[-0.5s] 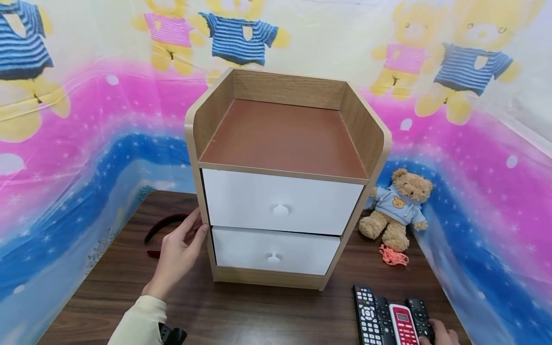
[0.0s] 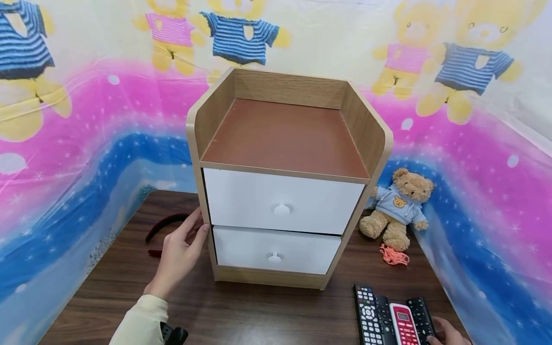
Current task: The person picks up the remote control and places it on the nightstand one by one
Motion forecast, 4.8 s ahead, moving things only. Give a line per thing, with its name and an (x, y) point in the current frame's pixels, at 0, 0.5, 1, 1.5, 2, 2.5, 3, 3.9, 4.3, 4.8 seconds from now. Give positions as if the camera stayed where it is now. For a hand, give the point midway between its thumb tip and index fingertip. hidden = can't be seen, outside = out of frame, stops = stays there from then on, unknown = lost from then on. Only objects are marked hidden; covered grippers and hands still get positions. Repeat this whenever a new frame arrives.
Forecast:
black remote with small buttons: hidden hidden (417, 286) (404, 256) (358, 220) (296, 149) (263, 133) (222, 137) stops

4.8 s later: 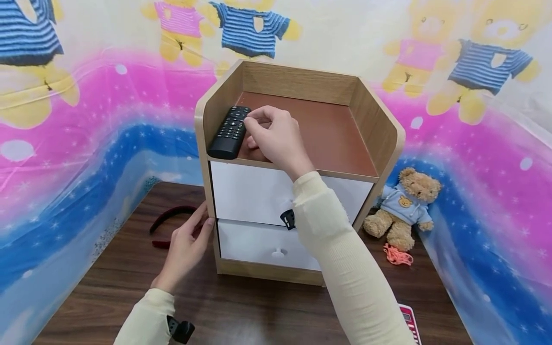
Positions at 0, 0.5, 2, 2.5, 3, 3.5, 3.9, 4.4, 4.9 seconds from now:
red and white remote: (410, 325) hidden hidden hidden (407, 327) (407, 318) (405, 293) (391, 258) (343, 200)
right hand: (244, 123) (291, 150) unknown

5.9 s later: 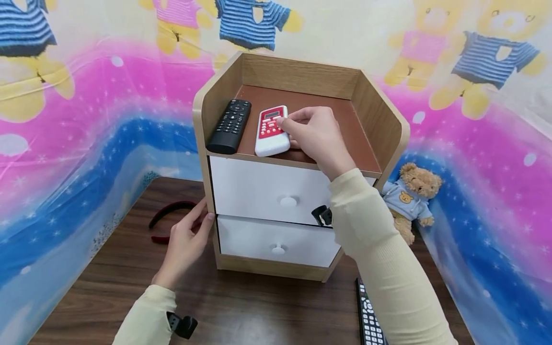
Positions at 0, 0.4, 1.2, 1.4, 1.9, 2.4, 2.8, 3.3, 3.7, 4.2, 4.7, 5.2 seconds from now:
red and white remote: (273, 130) (261, 129) stops
slim black remote with green button: (387, 320) (387, 320) (387, 320) (387, 320) (387, 320) (387, 320) (386, 317) (387, 318) (387, 317) (389, 315) (393, 293) (390, 262)
right hand: (276, 125) (266, 125) (295, 133) (321, 149) (370, 208) (381, 275) (382, 310) (382, 314) (380, 315) (385, 309) (391, 283) (388, 251)

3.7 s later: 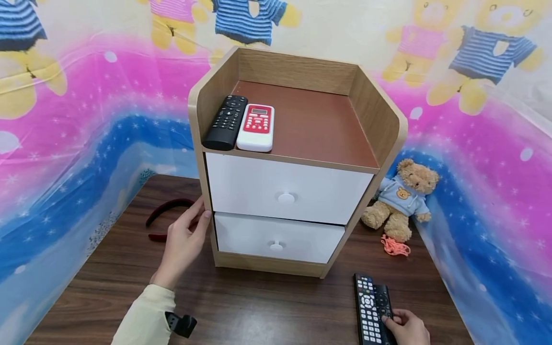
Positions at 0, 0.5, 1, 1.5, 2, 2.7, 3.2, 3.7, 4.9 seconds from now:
slim black remote with green button: (385, 312) (387, 311) (391, 289) (389, 258) (361, 206) (306, 129) (290, 127) (287, 129) (286, 129)
right hand: (378, 310) (383, 305) (389, 279) (386, 247) (360, 195) (304, 123) (288, 121) (286, 124) (352, 152)

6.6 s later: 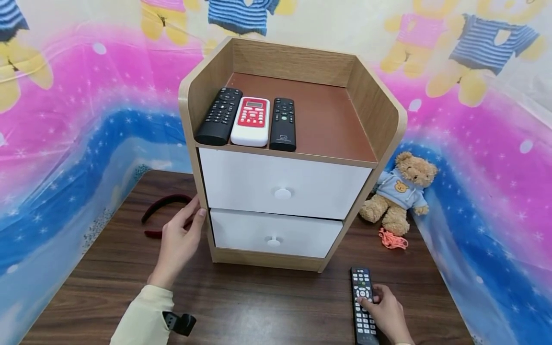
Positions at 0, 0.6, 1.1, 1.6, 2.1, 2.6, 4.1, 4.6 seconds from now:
black remote with white buttons: (363, 306) (363, 306) (372, 290) (393, 261) (400, 207) (339, 142) (318, 123) (318, 124)
right hand: (357, 287) (360, 287) (369, 267) (395, 238) (405, 180) (336, 117) (315, 116) (318, 116)

